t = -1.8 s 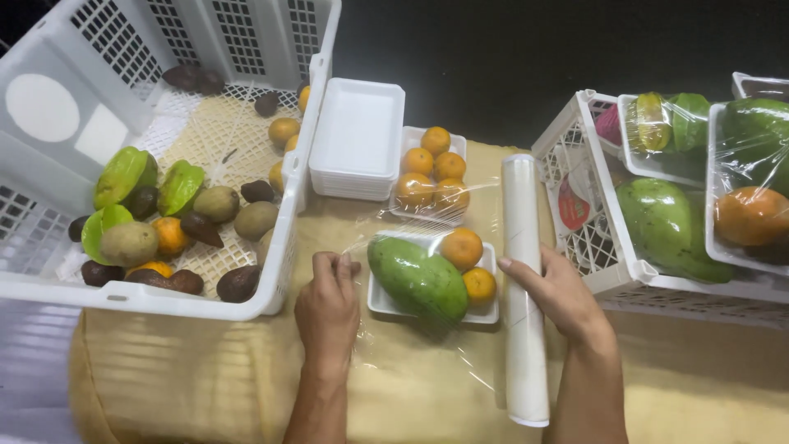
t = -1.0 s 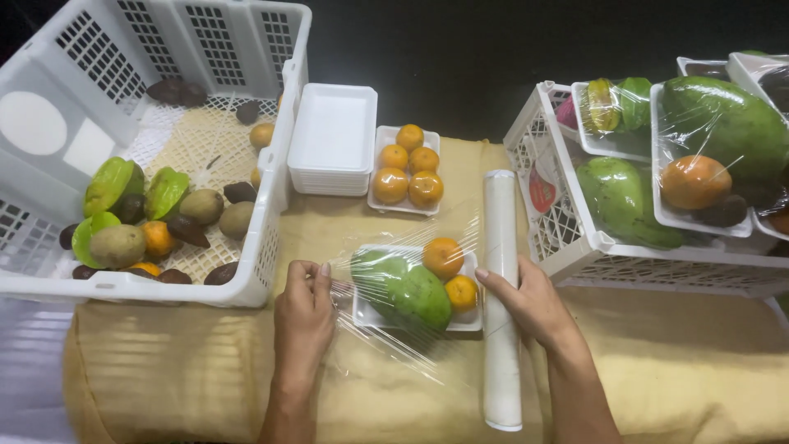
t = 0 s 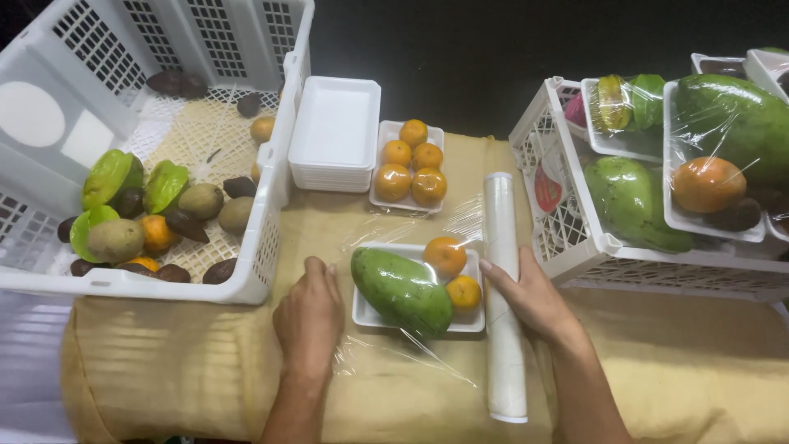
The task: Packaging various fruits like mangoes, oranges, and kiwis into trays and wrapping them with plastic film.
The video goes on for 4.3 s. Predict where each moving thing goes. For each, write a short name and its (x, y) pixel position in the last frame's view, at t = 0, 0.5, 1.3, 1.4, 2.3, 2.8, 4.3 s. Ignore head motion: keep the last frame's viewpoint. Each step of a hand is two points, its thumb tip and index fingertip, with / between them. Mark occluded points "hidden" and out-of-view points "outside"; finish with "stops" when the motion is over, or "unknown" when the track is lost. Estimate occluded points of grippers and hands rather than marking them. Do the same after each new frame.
white foam tray with a green mango and two oranges: (418, 287) (418, 287) (419, 289) (419, 289) (404, 306) (407, 301) (458, 286)
roll of clear plastic film: (503, 296) (499, 299) (503, 306) (505, 307) (512, 314) (502, 313) (479, 318)
left hand: (332, 270)/(321, 280) (354, 279)/(340, 271) (396, 270)/(370, 254) (399, 273)/(369, 252) (345, 299)/(371, 283) (331, 299)/(365, 270) (333, 263)/(424, 248)
right hand: (484, 263)/(496, 257) (476, 266)/(492, 263) (494, 275)/(499, 259) (496, 276)/(499, 258) (500, 289)/(491, 258) (502, 269)/(463, 272) (535, 252)/(517, 246)

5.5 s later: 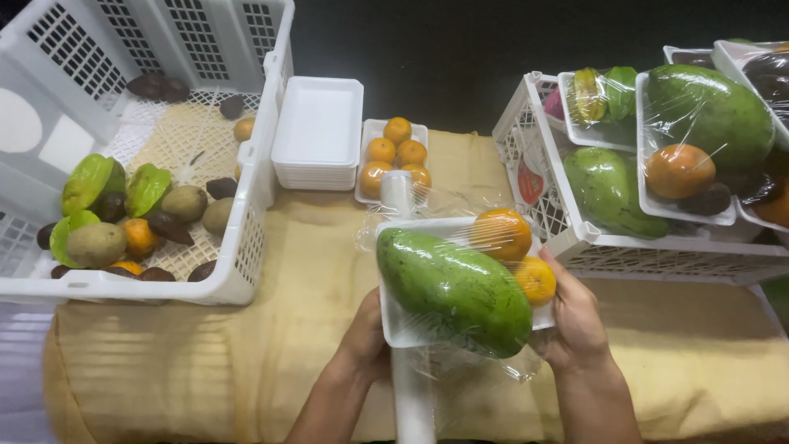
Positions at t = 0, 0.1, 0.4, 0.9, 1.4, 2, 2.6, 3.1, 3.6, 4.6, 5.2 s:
white foam tray with a green mango and two oranges: (465, 281) (473, 280) (470, 280) (461, 279) (452, 288) (440, 288) stops
roll of clear plastic film: (407, 321) (394, 319) (372, 317) (344, 308) (342, 308) (338, 299) (339, 296) (337, 297) (336, 299) (332, 304) (330, 308)
left hand: (398, 287)/(416, 283) (398, 292)/(413, 285) (386, 294)/(390, 276) (364, 277)/(356, 260) (364, 251)/(352, 236) (366, 250)/(348, 204) (363, 251)/(343, 202) (357, 247)/(326, 185) (352, 253)/(328, 184) (336, 258)/(337, 191) (331, 257)/(337, 198)
right hand: (546, 246)/(505, 247) (548, 252)/(509, 246) (546, 255)/(512, 253) (526, 259)/(502, 262) (510, 269)/(504, 262) (375, 202)/(369, 192) (360, 204)/(363, 205) (359, 216)/(359, 214) (361, 209)/(361, 213) (368, 204)/(364, 210) (366, 204)/(363, 212)

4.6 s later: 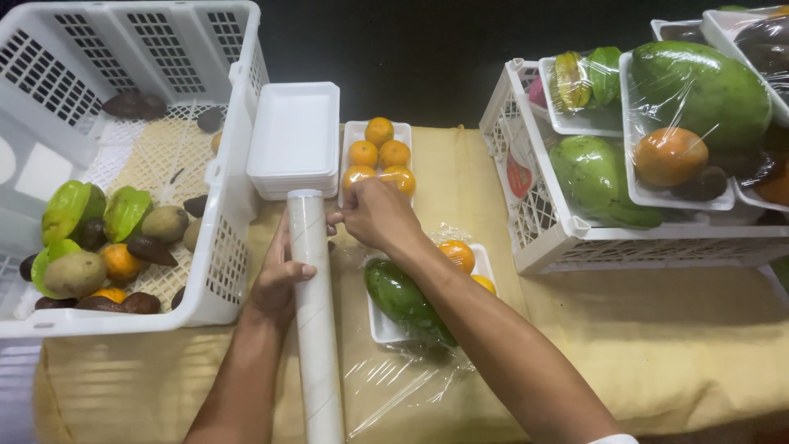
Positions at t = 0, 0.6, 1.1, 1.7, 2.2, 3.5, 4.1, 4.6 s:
roll of clear plastic film: (316, 321) (315, 325) (314, 324) (303, 335) (302, 353) hidden (494, 228) (498, 248)
left hand: (315, 274)/(315, 203) (310, 274)/(315, 210) (315, 263)/(298, 195) (308, 264)/(282, 192) (302, 293)/(264, 200) unknown
right hand: (349, 213)/(347, 219) (347, 213)/(346, 221) (353, 203)/(347, 178) (343, 307)/(344, 249) (367, 288)/(346, 251) outside/(327, 366) (512, 313)/(534, 257) (499, 334)/(502, 288)

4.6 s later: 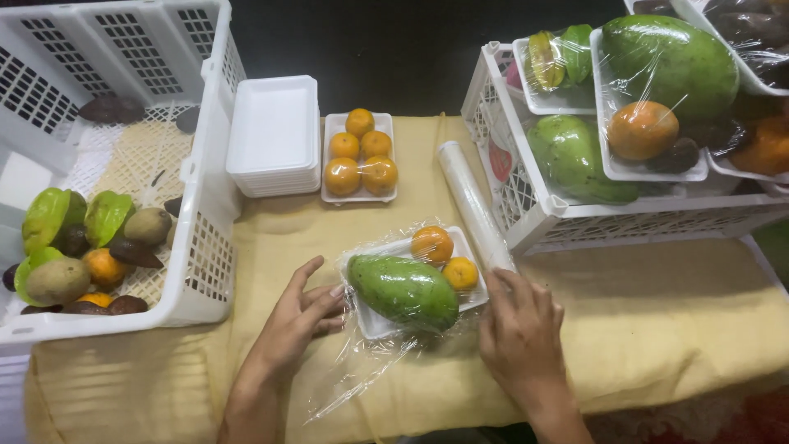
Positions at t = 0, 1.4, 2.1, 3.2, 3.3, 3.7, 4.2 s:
white foam tray with a green mango and two oranges: (414, 281) (377, 287) (368, 236) (367, 231) (365, 229) (374, 240) (393, 251)
left hand: (337, 290)/(320, 260) (315, 326)/(308, 298) (334, 229)/(351, 194) (344, 249)/(367, 200) (343, 247)/(367, 199) (337, 252)/(368, 202) (346, 248)/(380, 207)
right hand: (487, 316)/(488, 271) (404, 272)/(413, 271) (430, 202)/(425, 207) (435, 197)/(431, 205) (437, 194)/(432, 203) (435, 186)/(427, 201) (442, 200)/(433, 212)

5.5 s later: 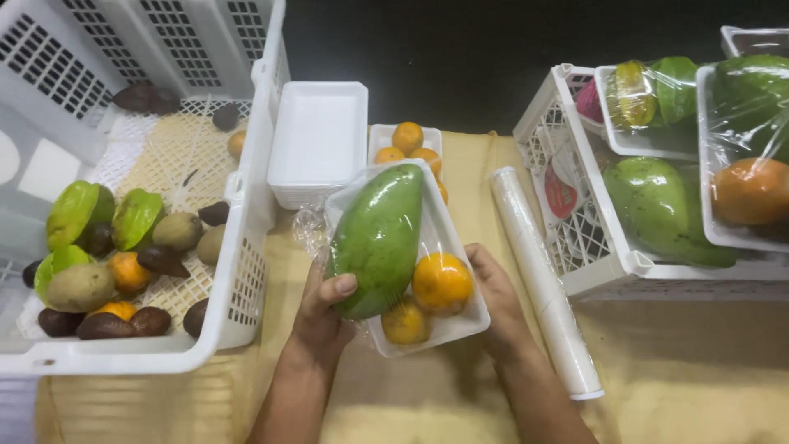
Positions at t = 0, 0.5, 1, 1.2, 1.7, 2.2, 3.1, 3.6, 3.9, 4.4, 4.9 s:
white foam tray with a green mango and two oranges: (407, 259) (421, 289) (438, 265) (445, 250) (404, 250) (368, 248) (355, 248) (355, 250) (349, 245) (338, 244) (339, 243)
left hand: (361, 276)/(379, 215) (396, 288)/(405, 237) (341, 245)/(385, 214) (366, 269)/(394, 228) (326, 258)/(346, 221) (381, 275)/(354, 233) (345, 256)/(335, 228) (338, 252)/(336, 227) (334, 250)/(329, 224) (324, 252)/(319, 225) (319, 254)/(322, 227)
right hand: (486, 247)/(457, 240) (462, 272)/(423, 243) (474, 247)/(461, 221) (470, 271)/(483, 238) (477, 268)/(458, 231) (442, 273)/(428, 248) (464, 258)/(452, 275) (456, 257)/(442, 278) (425, 286)/(416, 298) (424, 296)/(417, 305) (408, 309)/(402, 316)

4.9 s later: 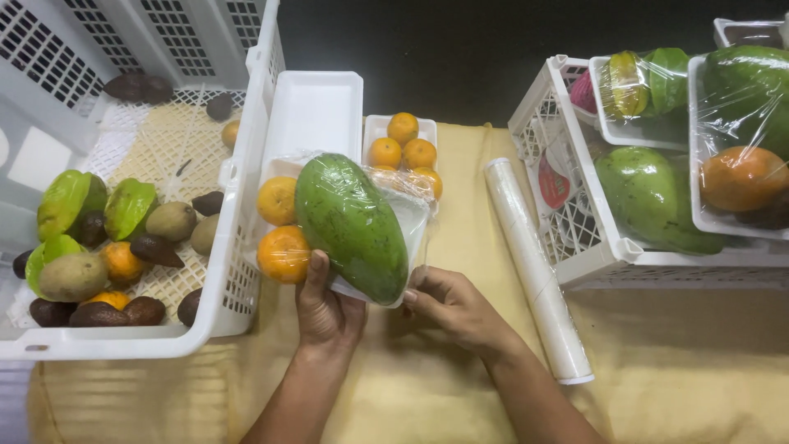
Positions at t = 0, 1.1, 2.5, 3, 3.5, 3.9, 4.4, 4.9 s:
white foam tray with a green mango and two oranges: (339, 232) (371, 241) (369, 246) (360, 244) (355, 241) (352, 239) (397, 254) (392, 255)
left hand: (319, 242)/(322, 216) (359, 249)/(354, 222) (362, 274)/(351, 227) (347, 257)/(346, 223) (342, 254)/(338, 220) (359, 259)/(345, 225) (387, 265)/(387, 225) (371, 251)/(387, 224)
right hand: (407, 298)/(401, 305) (463, 248)/(453, 260) (450, 263)/(456, 251) (429, 286)/(430, 272) (434, 279)/(411, 286) (424, 283)/(423, 274) (473, 254)/(449, 242) (472, 243)/(459, 246)

